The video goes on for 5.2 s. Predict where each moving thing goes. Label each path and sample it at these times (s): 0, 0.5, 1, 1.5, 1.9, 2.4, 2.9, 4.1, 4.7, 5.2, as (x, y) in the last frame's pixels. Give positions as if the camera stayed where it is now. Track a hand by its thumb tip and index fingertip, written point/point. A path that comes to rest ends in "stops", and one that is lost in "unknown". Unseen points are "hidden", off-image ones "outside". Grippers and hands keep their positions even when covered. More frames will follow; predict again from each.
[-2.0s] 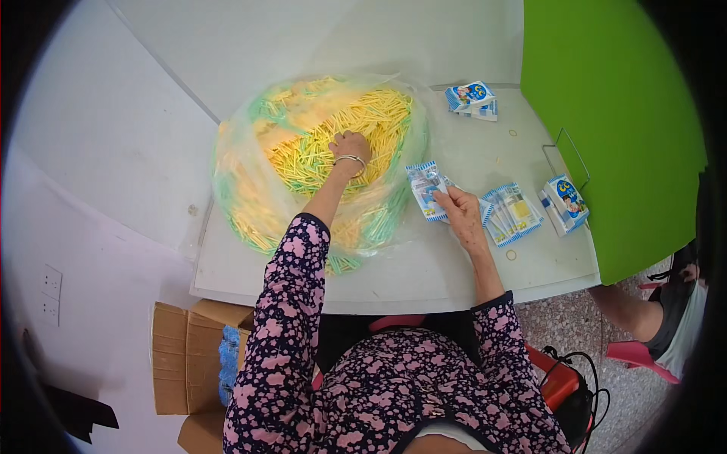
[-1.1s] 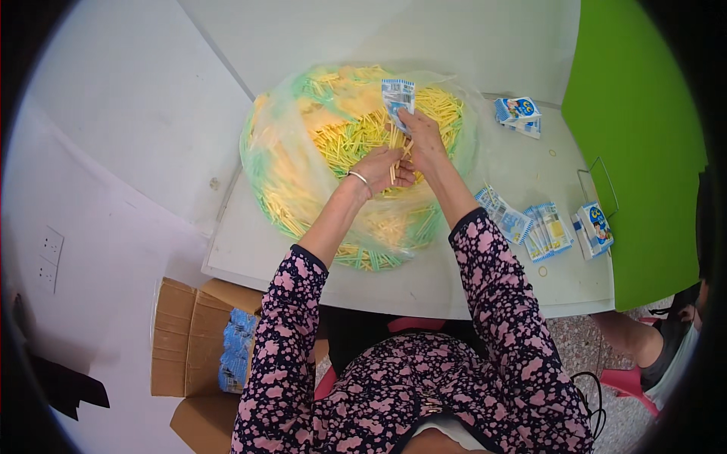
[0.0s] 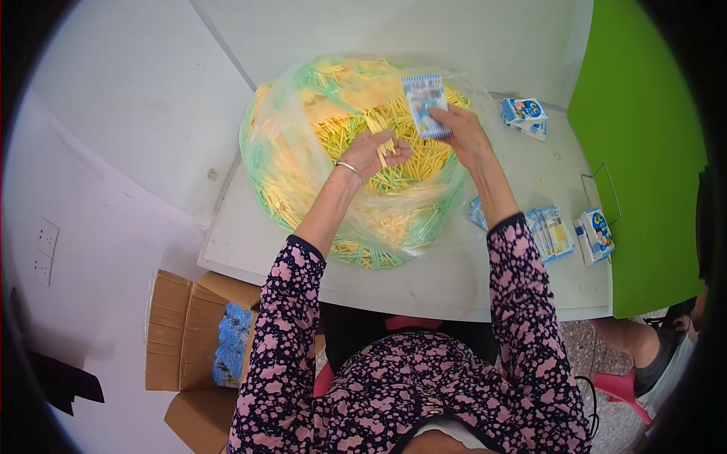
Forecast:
blue and white plastic packet: (426, 107) (424, 167) (433, 179) (435, 185) (430, 184) (438, 183) (451, 178) (441, 190) (471, 207) (471, 207)
bunch of yellow sticks: (381, 136) (384, 117) (402, 135) (419, 158) (429, 191) (440, 187) (452, 182) (441, 195) (473, 210) (473, 210)
left hand: (394, 133)/(399, 141) (392, 103)/(405, 113) (414, 128)/(431, 137) (426, 144)/(437, 145) (429, 164)/(432, 150) (444, 166)/(446, 148) (380, 171)/(384, 171) (437, 163)/(440, 154) (414, 174)/(416, 169) (430, 181)/(432, 176)
right hand: (433, 108)/(427, 107) (434, 173)/(430, 180) (444, 185)/(436, 186) (445, 188)/(437, 189) (444, 185)/(433, 182) (438, 192)/(430, 190) (452, 183)/(443, 184) (441, 197)/(431, 198) (499, 210)/(511, 195) (501, 211)/(512, 195)

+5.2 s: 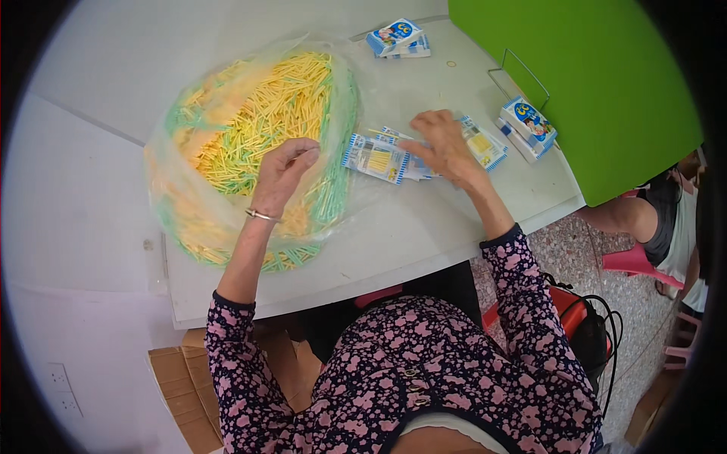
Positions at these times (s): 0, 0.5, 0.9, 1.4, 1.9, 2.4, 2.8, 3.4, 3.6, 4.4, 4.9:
blue and white plastic packet: (377, 159) (384, 151) (474, 146) stops
blue and white plastic packet: hidden hidden (414, 160) (414, 160) (390, 153) (343, 177) (335, 173) (319, 154) (324, 163) (325, 177) (323, 179)
left hand: (315, 156)/(317, 150) (344, 139)/(342, 133) (372, 134)/(374, 131) (295, 134)/(290, 116) (368, 149)/(361, 128) (330, 160)/(326, 160) (318, 154)/(316, 157) (328, 162)/(324, 158) (313, 147)/(310, 144) (331, 120)/(317, 110) (318, 118)/(309, 117)
right hand: (412, 147)/(418, 125) (398, 163)/(398, 151) (481, 144)/(484, 134) (418, 164)/(418, 143) (402, 147)/(408, 141) (350, 166)/(351, 168) (354, 162)/(355, 168) (336, 148)/(340, 152) (337, 158)/(350, 157) (336, 171)/(336, 162) (337, 169)/(337, 160)

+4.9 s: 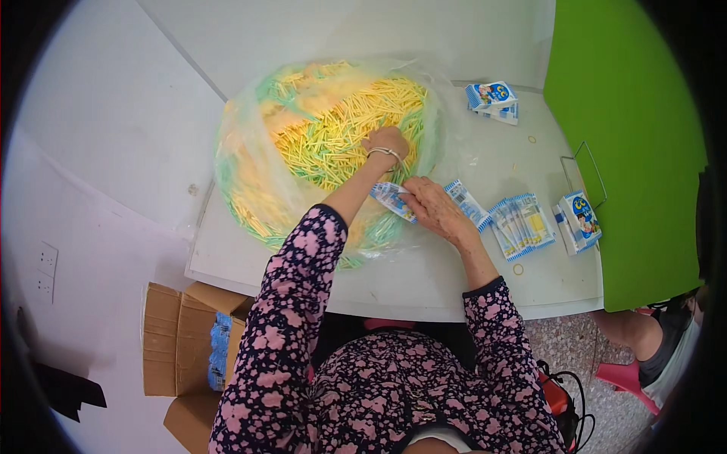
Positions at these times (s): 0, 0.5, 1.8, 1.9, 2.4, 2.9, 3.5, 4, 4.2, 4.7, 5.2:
blue and white plastic packet: (394, 201) (412, 155) (360, 150) (366, 161) (377, 173) (380, 176) (400, 180) (421, 193) (468, 192) (529, 222) (530, 222)
blue and white plastic packet: hidden hidden hidden hidden hidden hidden hidden hidden hidden (468, 208) (453, 198)
bunch of yellow and green sticks: hidden (340, 117) (309, 122) (309, 118) (336, 134) (369, 163) (398, 185) (417, 199) (470, 200) (530, 225) (531, 225)
left hand: (401, 143)/(392, 139) (357, 118)/(359, 120) (307, 103)/(322, 105) (306, 97)/(321, 101) (341, 113)/(365, 125) (372, 148)/(378, 136) (400, 170)/(402, 138) (415, 186)/(424, 151) (442, 189)/(443, 155) (451, 202)/(442, 185) (436, 183)/(432, 176)
right hand: (405, 197)/(408, 189) (418, 163)/(414, 170) (379, 148)/(376, 150) (383, 161)/(381, 165) (393, 179)/(390, 185) (401, 180)/(393, 176) (410, 185)/(401, 180) (428, 197)/(421, 191) (478, 202)/(471, 195) (534, 226)/(545, 209) (461, 201)/(469, 188)

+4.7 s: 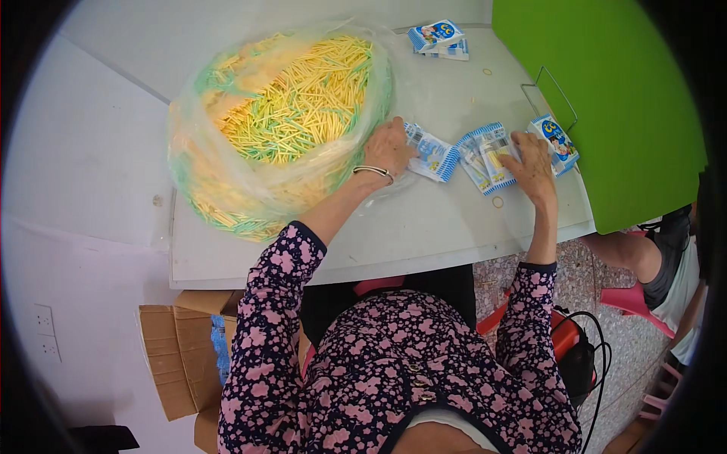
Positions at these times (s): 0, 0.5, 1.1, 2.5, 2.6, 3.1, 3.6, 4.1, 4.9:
blue and white plastic packet: (431, 151) (412, 143) (388, 152) (421, 119) (421, 120) (418, 122) (416, 120) (326, 66) (287, 66)
left hand: (411, 148)/(399, 133) (390, 131)/(385, 125) (373, 141)/(369, 141) (323, 148)/(350, 130) (325, 147)/(347, 132) (325, 140)/(334, 131) (297, 124)/(292, 119) (280, 102)/(287, 108) (285, 101)/(294, 104)
right hand: (504, 158)/(512, 138) (420, 144)/(426, 129) (391, 149)/(393, 152) (427, 116)/(425, 130) (428, 116)/(425, 130) (426, 119)/(425, 132) (420, 119)/(420, 134) (328, 67)/(321, 69) (288, 63)/(286, 66)

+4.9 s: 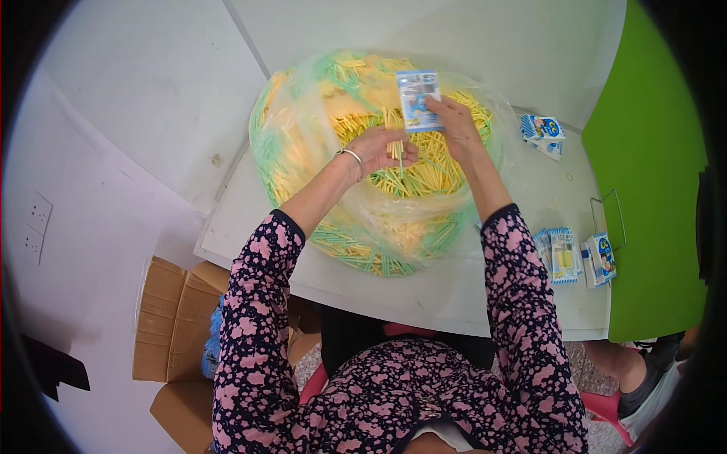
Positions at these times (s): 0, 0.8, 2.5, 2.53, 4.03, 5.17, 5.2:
blue and white plastic packet: (420, 101) (446, 169) (442, 170) (442, 169) (492, 208) (501, 238) (501, 239)
bunch of yellow sticks: (394, 134) (420, 117) (441, 173) (441, 173) (491, 214) (500, 243) (499, 244)
left hand: (408, 134)/(413, 140) (427, 107)/(434, 121) (436, 152)/(440, 138) (437, 153)/(442, 137) (484, 200)/(489, 181) (501, 198)/(492, 206) (498, 202)/(489, 209)
right hand: (427, 101)/(420, 101) (454, 170)/(446, 178) (451, 169)/(439, 166) (451, 169)/(439, 166) (493, 214)/(484, 208) (506, 236)/(497, 237) (504, 237)/(495, 239)

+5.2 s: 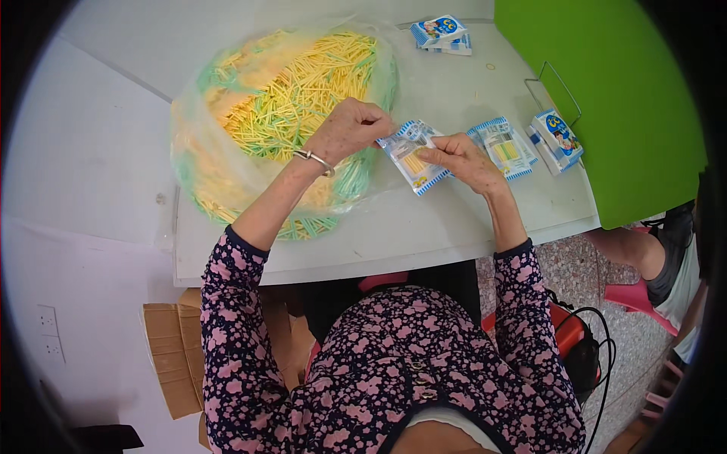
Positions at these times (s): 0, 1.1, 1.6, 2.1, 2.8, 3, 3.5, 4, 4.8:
blue and white plastic packet: (415, 157) (414, 168) (415, 162) (405, 216) stops
bunch of yellow sticks: (415, 162) (413, 172) (415, 167) (404, 217) stops
left hand: (391, 120)/(389, 131) (396, 145)/(399, 146) (392, 139)/(386, 128) (392, 187)/(387, 170) (398, 137)/(391, 131) (400, 130)/(391, 123) (395, 124)/(386, 126) (396, 126)/(389, 129) (324, 140)/(338, 123)
right hand: (421, 153)/(417, 159) (415, 165)/(409, 166) (417, 157)/(411, 156) (426, 146)/(433, 137) (430, 142)/(435, 130) (431, 132)/(436, 124) (420, 134)/(421, 122) (410, 140)/(413, 147) (419, 128)/(417, 138)

